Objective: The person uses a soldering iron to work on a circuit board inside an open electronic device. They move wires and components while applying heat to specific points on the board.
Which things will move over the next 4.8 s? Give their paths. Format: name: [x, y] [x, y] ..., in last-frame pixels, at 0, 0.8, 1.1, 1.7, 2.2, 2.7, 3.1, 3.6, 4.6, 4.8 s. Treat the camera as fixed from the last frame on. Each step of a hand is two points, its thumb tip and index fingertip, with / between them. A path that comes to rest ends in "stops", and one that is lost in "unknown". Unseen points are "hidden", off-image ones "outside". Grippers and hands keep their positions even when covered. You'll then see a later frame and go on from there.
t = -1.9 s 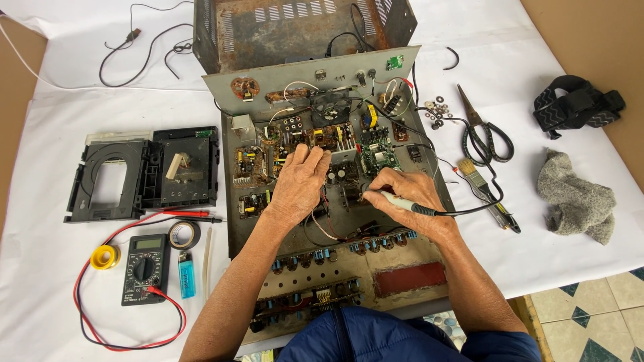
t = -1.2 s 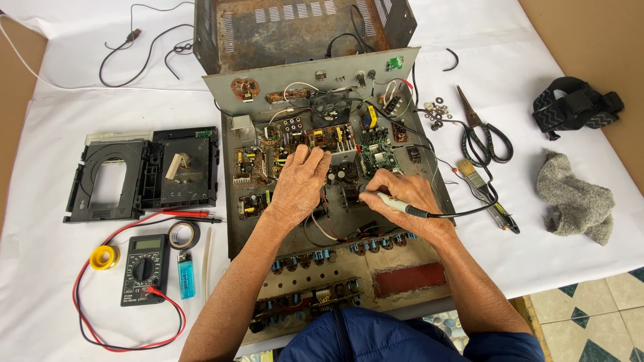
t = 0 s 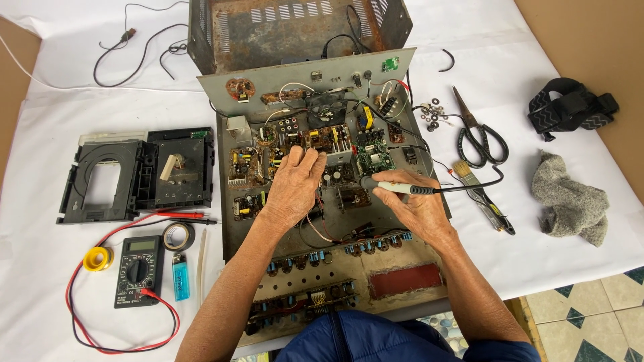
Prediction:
white-handled soldering iron: [394, 187] [389, 186] [394, 185] [397, 184] [395, 182] [402, 171] [405, 168] [407, 171] [403, 169] [402, 170]
right hand: [376, 186]/[374, 174] [369, 189]/[369, 172] [369, 188]/[373, 171] [370, 185]/[380, 174] [366, 184]/[376, 182] [381, 172]/[381, 169] [388, 169]/[386, 164] [387, 170]/[387, 167] [385, 169]/[384, 166] [383, 170]/[381, 166]

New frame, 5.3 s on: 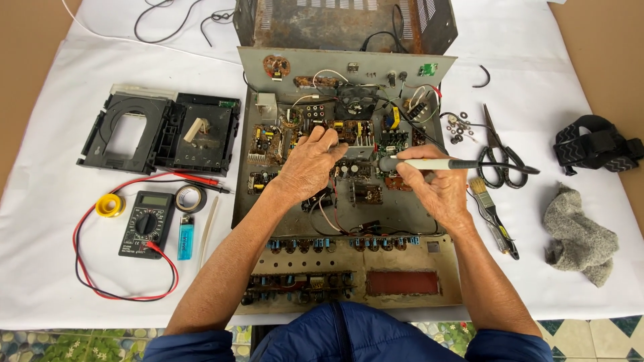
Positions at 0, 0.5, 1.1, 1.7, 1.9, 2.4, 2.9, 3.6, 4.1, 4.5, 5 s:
white-handled soldering iron: [422, 164] [415, 156] [395, 179] [390, 184] [390, 185] [401, 179] [388, 168] [386, 170] [387, 168] [389, 166] [477, 150]
left hand: [326, 159]/[342, 151] [325, 159]/[343, 151] [325, 155]/[342, 148] [334, 156]/[339, 151] [333, 157]/[339, 154] [334, 157]/[344, 154] [333, 156]/[344, 153] [334, 155]/[346, 152] [337, 150]/[343, 154] [338, 152]/[346, 151] [337, 158]/[343, 149]
right hand: [395, 165]/[395, 157] [391, 156]/[391, 151] [374, 180]/[372, 169] [368, 184]/[365, 172] [369, 185]/[364, 173] [378, 183]/[377, 169] [367, 172]/[364, 160] [363, 173]/[361, 159] [361, 168]/[363, 158] [366, 171]/[365, 158] [446, 152]/[453, 141]

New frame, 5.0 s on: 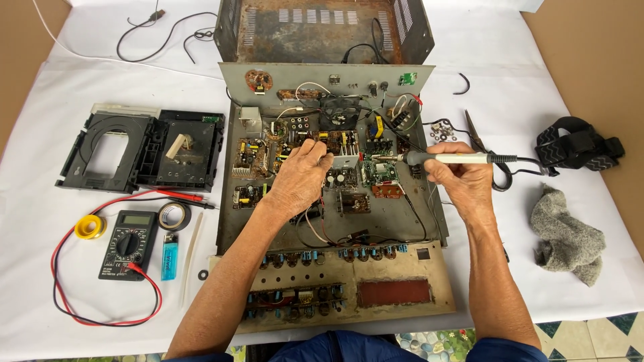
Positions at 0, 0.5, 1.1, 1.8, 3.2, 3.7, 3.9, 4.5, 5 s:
white-handled soldering iron: [453, 158] [439, 159] [437, 162] [436, 158] [426, 161] [422, 157] stops
right hand: [425, 161]/[430, 151] [414, 158]/[417, 152] [413, 160]/[418, 155] [411, 157]/[415, 154] [405, 158]/[410, 154] [400, 155]/[407, 151] [400, 155]/[408, 151] [397, 158]/[404, 154] [396, 156]/[402, 153]

